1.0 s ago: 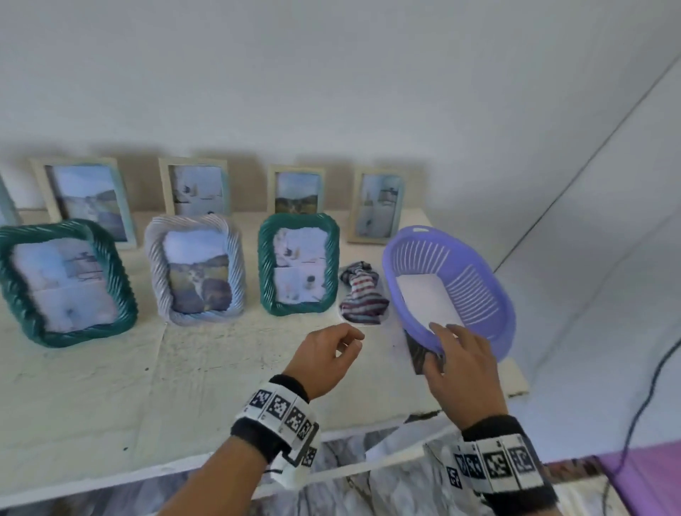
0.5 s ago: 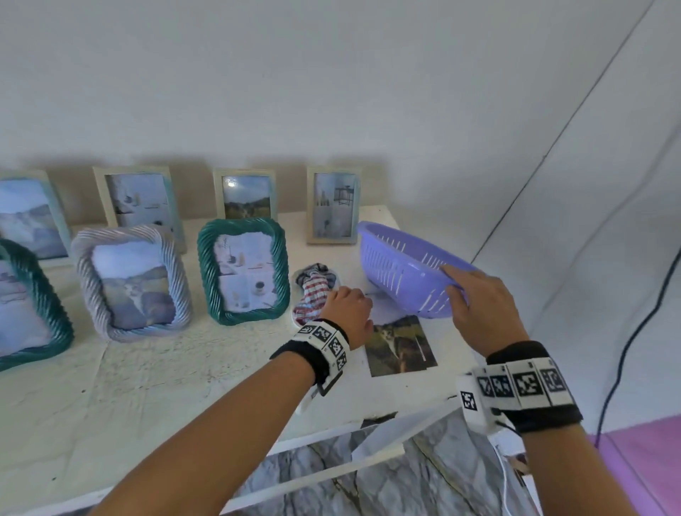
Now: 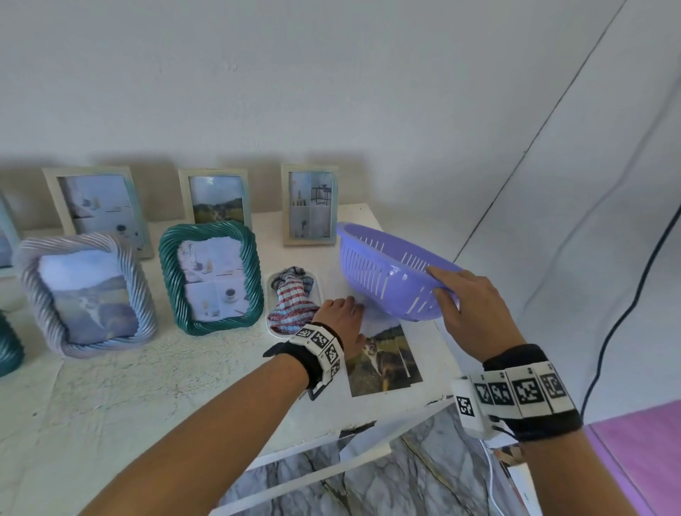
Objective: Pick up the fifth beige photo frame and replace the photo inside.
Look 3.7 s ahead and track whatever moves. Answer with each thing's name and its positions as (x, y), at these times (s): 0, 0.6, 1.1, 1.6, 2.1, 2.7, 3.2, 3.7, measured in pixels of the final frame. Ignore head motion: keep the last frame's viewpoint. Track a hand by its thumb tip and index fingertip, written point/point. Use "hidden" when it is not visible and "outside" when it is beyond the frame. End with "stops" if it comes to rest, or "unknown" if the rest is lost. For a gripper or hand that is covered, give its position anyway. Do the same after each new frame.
purple plastic basket: (397, 273) (379, 310) (378, 319) (378, 319) (378, 319) (378, 319) (380, 319) (377, 289)
stack of photos with cat picture on top: (379, 352) (349, 443) (338, 470) (227, 415) (224, 410) (360, 324) (345, 331) (345, 331)
left hand: (363, 332)/(359, 302) (329, 417)/(326, 381) (318, 446)/(305, 420) (231, 382)/(232, 364) (254, 399)/(245, 372) (326, 344)/(320, 325) (329, 344)/(325, 325) (330, 312)/(324, 294)
right hand: (439, 291)/(433, 271) (371, 390)/(367, 367) (363, 466)/(365, 452) (290, 405)/(286, 389) (281, 399)/(276, 379) (397, 308)/(396, 298) (397, 303)/(402, 285) (420, 308)/(422, 293)

